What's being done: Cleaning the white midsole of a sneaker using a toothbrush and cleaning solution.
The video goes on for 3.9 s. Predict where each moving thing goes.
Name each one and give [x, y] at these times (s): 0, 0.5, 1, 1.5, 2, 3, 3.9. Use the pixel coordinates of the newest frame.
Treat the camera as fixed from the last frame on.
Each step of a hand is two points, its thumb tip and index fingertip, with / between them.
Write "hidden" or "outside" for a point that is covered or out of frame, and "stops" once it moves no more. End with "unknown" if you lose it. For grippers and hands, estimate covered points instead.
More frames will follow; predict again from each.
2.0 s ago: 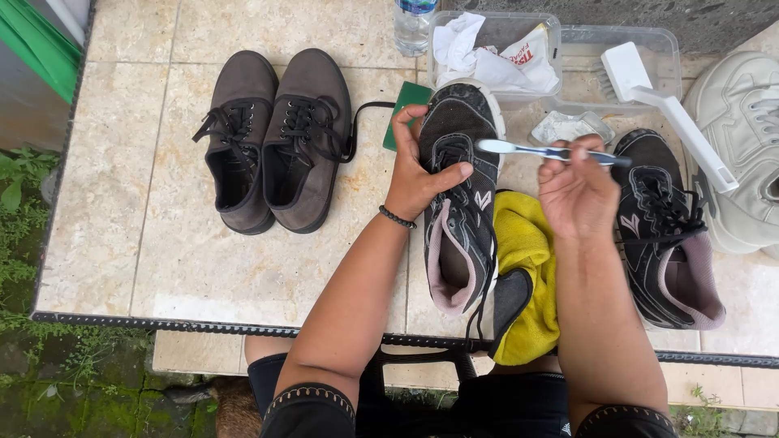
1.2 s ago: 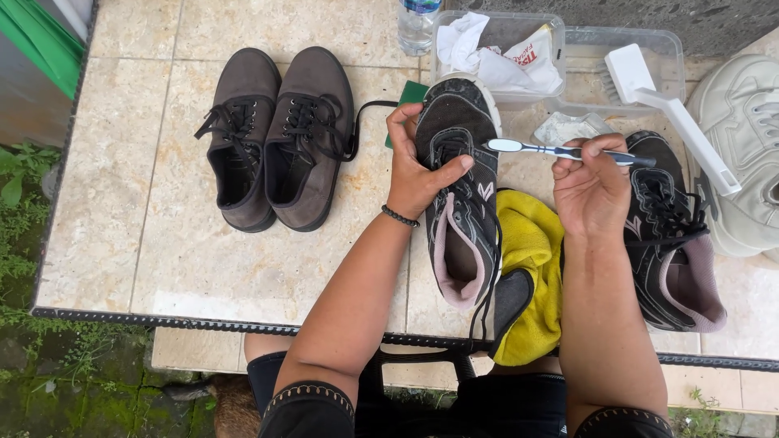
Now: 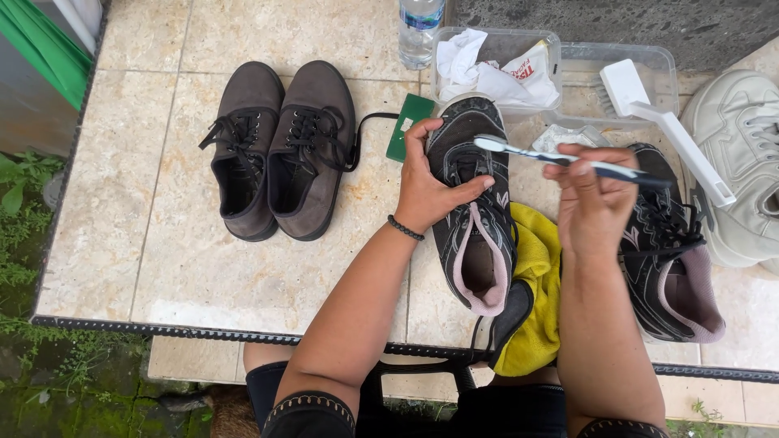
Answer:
blue and white toothbrush: [570, 162] [559, 163] [581, 160] [546, 161] [571, 156] [554, 158] [578, 157]
left hand: [488, 180]/[435, 121] [493, 188]/[449, 128] [492, 189]/[448, 129] [495, 189]/[446, 127] [497, 192]/[448, 128] [496, 192]/[452, 130] [494, 190]/[445, 127]
right hand: [585, 156]/[589, 155] [560, 158]/[573, 155] [585, 157]/[603, 155] [557, 161]/[567, 157] [589, 155]/[596, 152] [559, 157]/[576, 159] [602, 155]/[606, 157]

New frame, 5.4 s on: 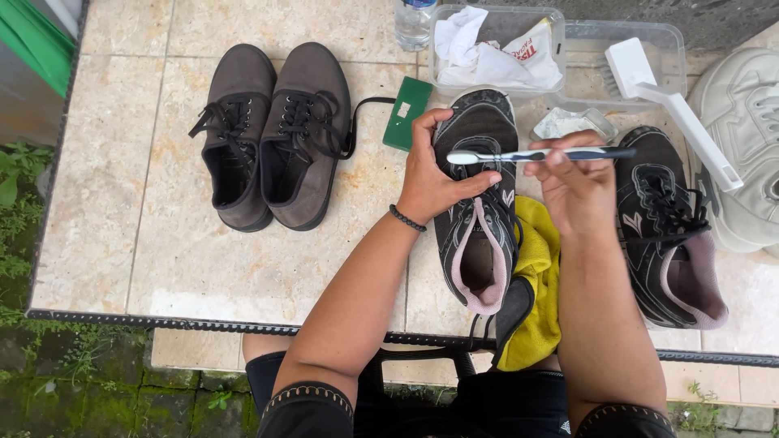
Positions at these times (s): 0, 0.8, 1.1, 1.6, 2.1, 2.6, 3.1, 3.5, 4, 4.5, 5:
blue and white toothbrush: [540, 155] [571, 141] [569, 135] [534, 154] [566, 135] [571, 140] [544, 146] [561, 146] [575, 143] stops
left hand: [498, 177]/[445, 111] [493, 175]/[442, 111] [494, 175]/[442, 110] [495, 176]/[443, 110] [494, 174]/[444, 110] [493, 175]/[447, 114] [493, 173]/[443, 110] [494, 174]/[443, 112] [492, 175]/[440, 112] [486, 166]/[438, 110] [482, 166]/[428, 108]
right hand: [553, 153]/[562, 150] [585, 144]/[589, 140] [590, 138]/[595, 133] [549, 156]/[554, 151] [582, 142]/[591, 136] [582, 138]/[596, 142] [559, 148]/[566, 144] [577, 143]/[583, 142] [596, 139]/[599, 136] [601, 137]/[613, 139] [601, 139]/[605, 138]

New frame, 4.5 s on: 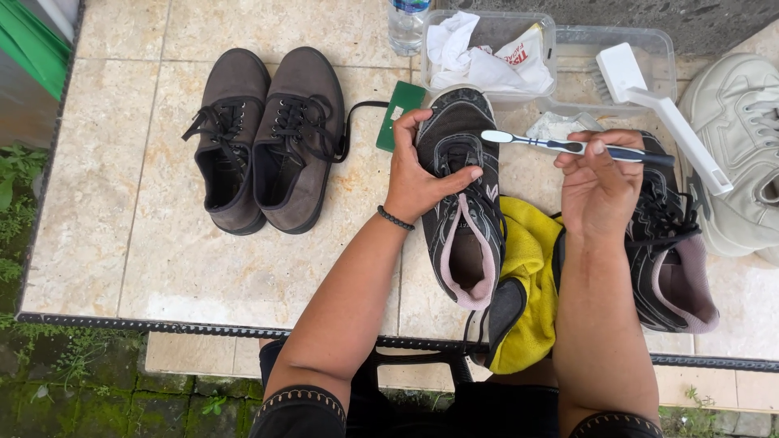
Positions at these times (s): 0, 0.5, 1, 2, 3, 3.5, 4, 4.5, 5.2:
blue and white toothbrush: [576, 147] [570, 148] [562, 149] [576, 150] [567, 148] [566, 150] [553, 148] [558, 145] [556, 141]
left hand: [476, 170]/[429, 115] [472, 170]/[419, 112] [472, 170]/[418, 112] [466, 167]/[412, 111] [462, 166]/[403, 110] [461, 167]/[404, 108] [468, 166]/[410, 107] [474, 173]/[419, 107] [479, 177]/[430, 106]
right hand: [590, 142]/[601, 143] [590, 143]/[594, 142] [580, 143]/[583, 144] [602, 143]/[606, 145] [591, 143]/[593, 142] [592, 146]/[592, 144] [570, 149]/[572, 146] [572, 145]/[582, 141] [569, 146]/[579, 139]

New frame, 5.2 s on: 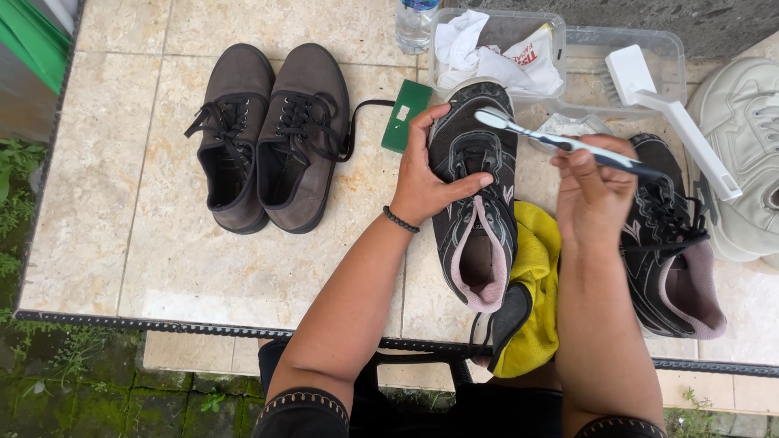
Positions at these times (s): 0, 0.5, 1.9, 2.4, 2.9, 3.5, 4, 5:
black sneaker with pink lining: [475, 195] [477, 198] [479, 200] [479, 200] [479, 198] [469, 190] [463, 187] [460, 185]
blue and white toothbrush: [566, 144] [549, 150] [574, 142] [542, 152] [578, 144] [585, 158] [579, 154] [576, 159]
left hand: [488, 179]/[440, 106] [488, 183]/[445, 106] [490, 181]/[455, 111] [489, 183]/[453, 111] [447, 146]/[453, 108] [428, 138]/[432, 103] [417, 133]/[418, 98] [417, 134]/[417, 101]
right hand: [580, 149]/[590, 142] [565, 157]/[573, 151] [586, 148]/[597, 144] [552, 157]/[560, 151] [589, 146]/[600, 144] [608, 144]/[618, 143] [608, 146]/[602, 147] [593, 150]/[612, 144]

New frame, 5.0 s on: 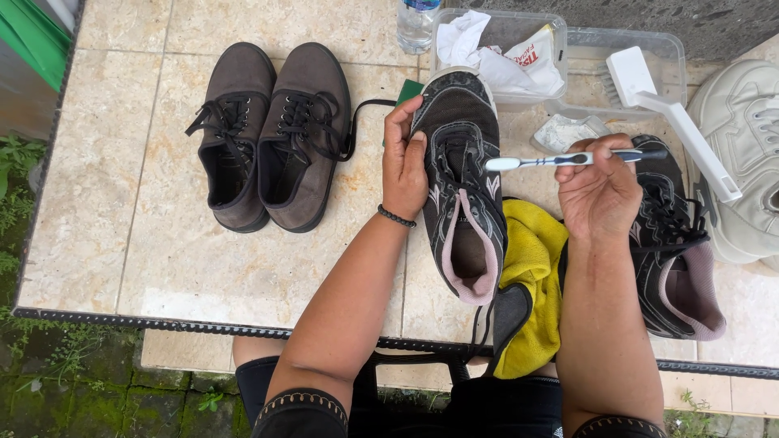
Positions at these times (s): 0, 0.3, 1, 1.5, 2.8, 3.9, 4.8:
blue and white toothbrush: [577, 159] [576, 161] [577, 161] [580, 165] [569, 163] [550, 158] [523, 160]
left hand: [418, 134]/[418, 101] [418, 134]/[420, 102] [418, 135]/[418, 103] [415, 134]/[415, 102] [412, 132]/[410, 99] [445, 144]/[424, 136] [470, 168]/[465, 163]
right hand: [594, 150]/[613, 145] [592, 151]/[605, 151] [593, 151]/[614, 144] [595, 156]/[608, 158] [596, 152]/[595, 154] [577, 153]/[575, 150] [553, 154]/[544, 156]

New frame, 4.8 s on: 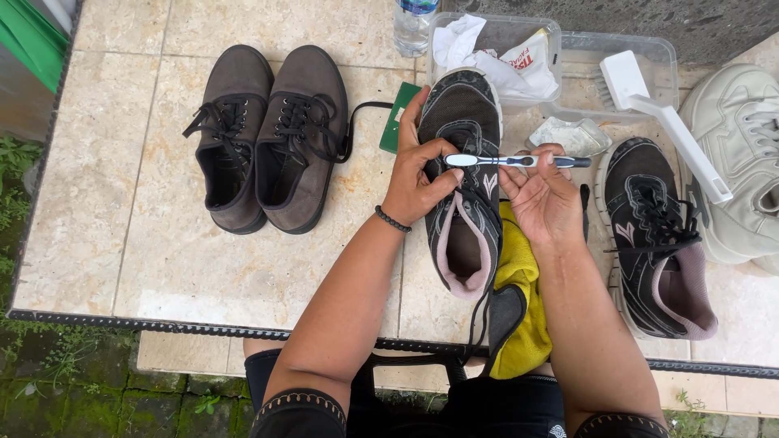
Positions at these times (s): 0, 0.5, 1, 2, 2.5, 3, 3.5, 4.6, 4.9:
black sneaker with pink lining: [464, 183] [464, 180] [462, 179] [457, 170] stops
blue and white toothbrush: [519, 161] [548, 156] [545, 155] [547, 155] [540, 159] [539, 165] [543, 172] [551, 180] [552, 179]
left hand: [466, 169]/[460, 163] [464, 165]/[461, 163] [462, 164]/[458, 165] [447, 157]/[435, 168] [439, 153]/[432, 165] [439, 153]/[430, 164] [443, 155]/[433, 166] stops
right hand: [548, 154]/[539, 157] [589, 147]/[573, 150] [585, 145]/[569, 150] [570, 149]/[578, 149] [560, 150]/[573, 146] [553, 154]/[562, 161] [554, 162]/[566, 163] [562, 166]/[571, 169] [562, 164]/[575, 161]

